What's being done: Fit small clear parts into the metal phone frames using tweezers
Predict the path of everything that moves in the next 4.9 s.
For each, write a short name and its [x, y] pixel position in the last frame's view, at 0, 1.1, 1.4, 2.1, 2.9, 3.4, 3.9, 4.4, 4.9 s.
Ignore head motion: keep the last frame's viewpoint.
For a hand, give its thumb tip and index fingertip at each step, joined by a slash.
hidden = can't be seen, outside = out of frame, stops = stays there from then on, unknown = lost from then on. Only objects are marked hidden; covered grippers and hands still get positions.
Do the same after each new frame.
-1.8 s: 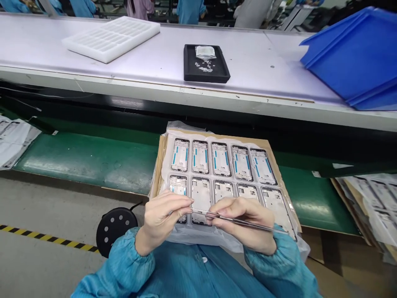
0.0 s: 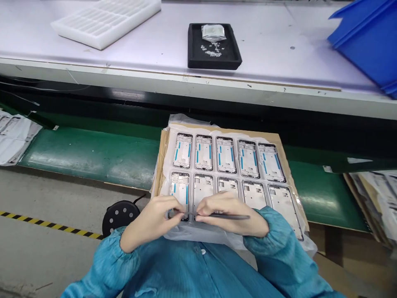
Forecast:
metal tweezers: [223, 216] [237, 250] [236, 238] [228, 234] [197, 176] stops
small clear part: [187, 214] [191, 193] [189, 192] [183, 196] hidden hidden hidden hidden hidden
left hand: [183, 214]/[187, 220] [187, 190]/[189, 192] [187, 191]/[187, 190] [180, 196]/[181, 192] [171, 181]/[174, 173] [172, 184]/[177, 174] stops
right hand: [196, 221]/[203, 227] [212, 225]/[207, 229] [208, 221]/[206, 220] [199, 219]/[201, 225] [184, 176]/[187, 179] stops

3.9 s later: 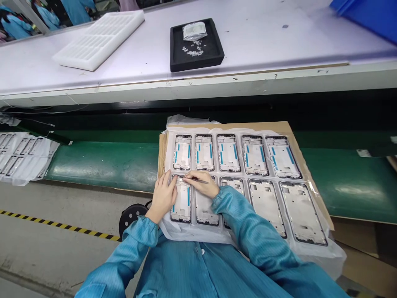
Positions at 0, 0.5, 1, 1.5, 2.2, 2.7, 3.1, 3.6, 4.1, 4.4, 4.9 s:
metal tweezers: [195, 179] [195, 179] [195, 179] [194, 180] [249, 170] [291, 169] [292, 164] [295, 162] [289, 163] [289, 162] [286, 161]
left hand: [173, 187]/[178, 176] [173, 187]/[177, 176] [173, 188]/[178, 176] [175, 189]/[178, 176] [173, 152]/[175, 139] [186, 51]/[181, 52] [182, 57]/[174, 53] [181, 55]/[173, 50] [183, 55]/[176, 50] [184, 52]/[176, 47] [189, 14]/[181, 27]
right hand: [183, 180]/[186, 183] [184, 180]/[186, 183] [184, 179]/[187, 183] [185, 180]/[188, 183] [231, 165]/[233, 168] [277, 164]/[272, 167] [280, 159]/[274, 163] [283, 157]/[276, 163] [278, 158]/[272, 163] stops

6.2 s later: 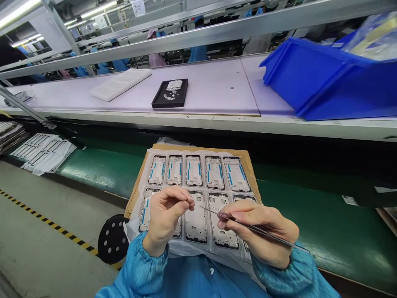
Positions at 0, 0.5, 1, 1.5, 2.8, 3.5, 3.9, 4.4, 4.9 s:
metal tweezers: [253, 228] [231, 238] [265, 244] [225, 197] [228, 196] [186, 194] stops
small clear part: [194, 204] [183, 220] [213, 222] hidden hidden hidden hidden hidden hidden
left hand: [191, 204]/[185, 202] [183, 222]/[173, 213] [208, 222]/[195, 208] [179, 205]/[173, 193] [167, 208]/[166, 194] [169, 204]/[169, 191] [168, 204]/[171, 193] stops
right hand: [225, 224]/[234, 220] [205, 234]/[208, 236] [235, 239]/[247, 243] [214, 192]/[212, 195] [215, 192]/[215, 196] [176, 194]/[179, 198] stops

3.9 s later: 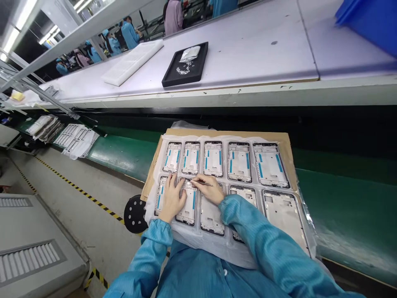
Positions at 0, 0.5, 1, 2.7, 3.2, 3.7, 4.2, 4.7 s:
metal tweezers: [200, 181] [200, 181] [200, 182] [244, 190] [273, 205] [314, 227] [267, 277] outside
left hand: [182, 190]/[185, 179] [181, 189]/[184, 178] [179, 189]/[182, 177] [171, 77]/[175, 76] unknown
right hand: [191, 180]/[192, 185] [191, 180]/[192, 185] [189, 179]/[191, 185] [230, 186]/[229, 192] unknown

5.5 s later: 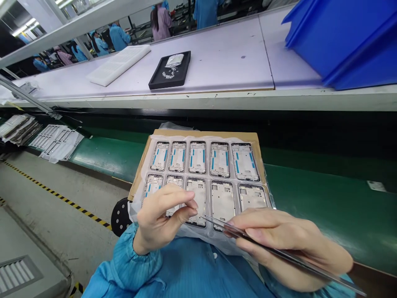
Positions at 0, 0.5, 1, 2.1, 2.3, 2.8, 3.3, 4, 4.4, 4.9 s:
metal tweezers: [276, 252] [296, 260] [288, 261] [238, 180] [238, 179] [217, 182] [212, 184] stops
metal phone frame: [196, 201] [196, 201] [196, 201] [194, 200] [187, 198] [199, 202] [201, 204] stops
small clear part: [202, 216] [213, 218] [207, 223] hidden hidden hidden hidden hidden hidden hidden
left hand: [195, 210]/[200, 196] [207, 212]/[211, 209] [211, 232]/[208, 223] [203, 203]/[199, 180] [181, 193]/[182, 178] [188, 188]/[190, 177] [189, 189]/[192, 181] [187, 190]/[194, 180] [186, 193]/[193, 180] [187, 194]/[193, 181]
right hand: [234, 235]/[248, 236] [244, 238]/[258, 242] [239, 242]/[252, 252] [223, 174]/[226, 177] [223, 173]/[226, 176] [204, 180]/[208, 184] [201, 182]/[204, 187] stops

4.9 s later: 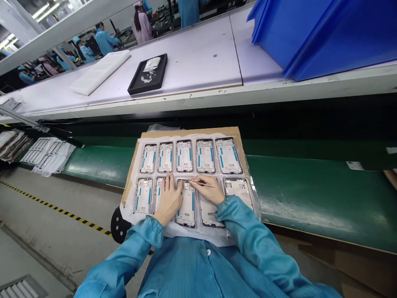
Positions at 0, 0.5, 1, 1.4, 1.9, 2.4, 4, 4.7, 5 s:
metal tweezers: [200, 183] [202, 184] [198, 187] [202, 184] [207, 180] [211, 176] hidden [198, 211] [230, 213]
metal phone frame: [211, 207] [211, 207] [211, 207] [211, 207] [211, 207] [211, 207] hidden [213, 201] [227, 208]
left hand: [177, 194]/[182, 180] [177, 194]/[182, 181] [176, 195]/[182, 182] [176, 195]/[181, 182] [178, 204]/[181, 186] [171, 185]/[170, 173] [137, 93]/[135, 94] [168, 186]/[170, 186] [168, 186]/[167, 182]
right hand: [190, 182]/[192, 187] [190, 182]/[192, 186] [189, 185]/[190, 189] [191, 182]/[193, 185] [193, 177]/[197, 180] [197, 173]/[201, 176] unknown

